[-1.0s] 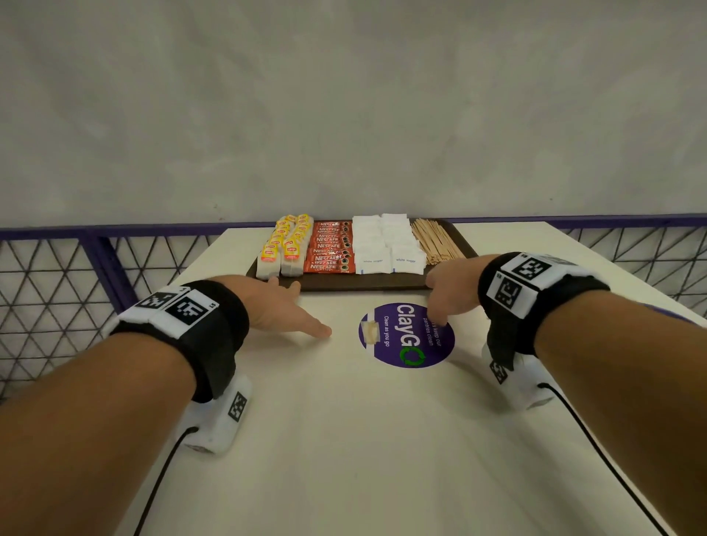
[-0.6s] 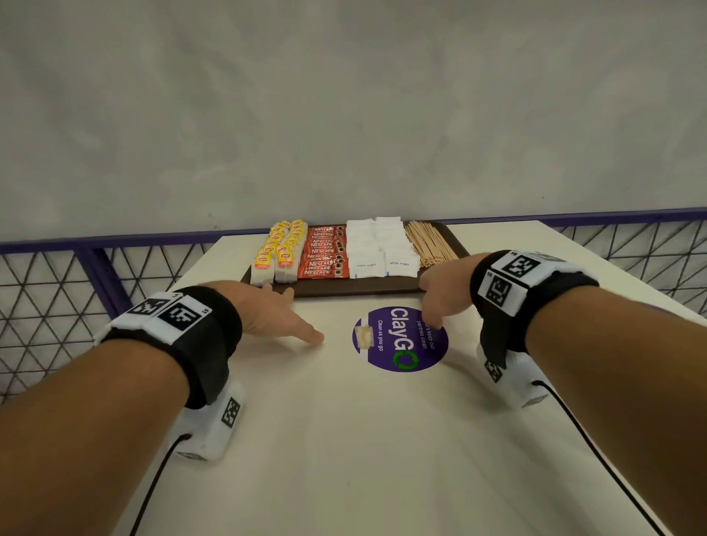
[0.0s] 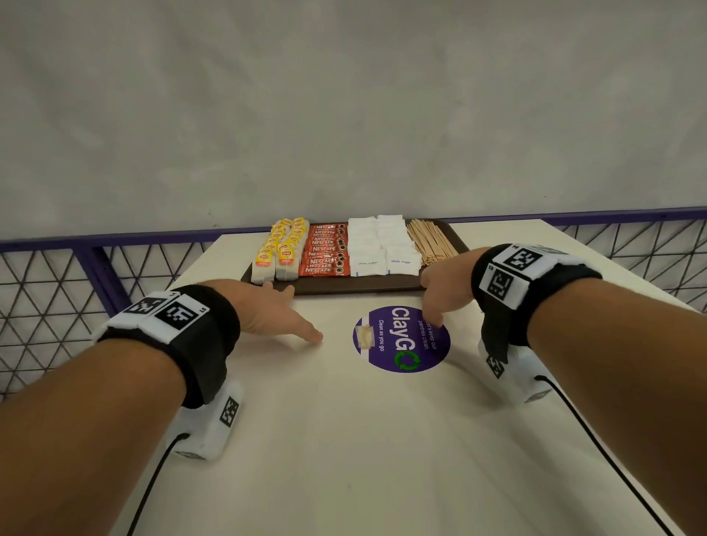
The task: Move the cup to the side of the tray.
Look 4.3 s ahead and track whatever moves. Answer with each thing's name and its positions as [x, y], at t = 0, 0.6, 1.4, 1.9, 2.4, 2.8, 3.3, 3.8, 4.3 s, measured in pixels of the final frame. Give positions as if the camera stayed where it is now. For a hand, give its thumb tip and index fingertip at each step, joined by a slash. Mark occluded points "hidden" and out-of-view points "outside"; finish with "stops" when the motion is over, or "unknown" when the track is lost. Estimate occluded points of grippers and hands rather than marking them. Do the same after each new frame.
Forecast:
blue cup with white base: hidden hidden outside outside [550, 291] [532, 267] [518, 246] [506, 242] [494, 234]
blue cup with white base: hidden hidden outside [652, 321] [561, 260] [526, 238] [492, 217] [479, 209] [480, 212]
left hand: [321, 332]/[291, 286] [317, 332]/[288, 289] outside/[639, 470] [703, 421]/[661, 405] [552, 298]/[537, 293] [530, 273]/[521, 265] [516, 246]/[509, 238] [507, 239]/[496, 228] [545, 286]/[524, 234]
right hand: [429, 319]/[427, 294] [423, 312]/[429, 293] outside [660, 328]/[651, 349] [577, 262]/[572, 273] [547, 238]/[539, 245] [521, 220]/[500, 225] [500, 215]/[484, 208] [506, 216]/[493, 222]

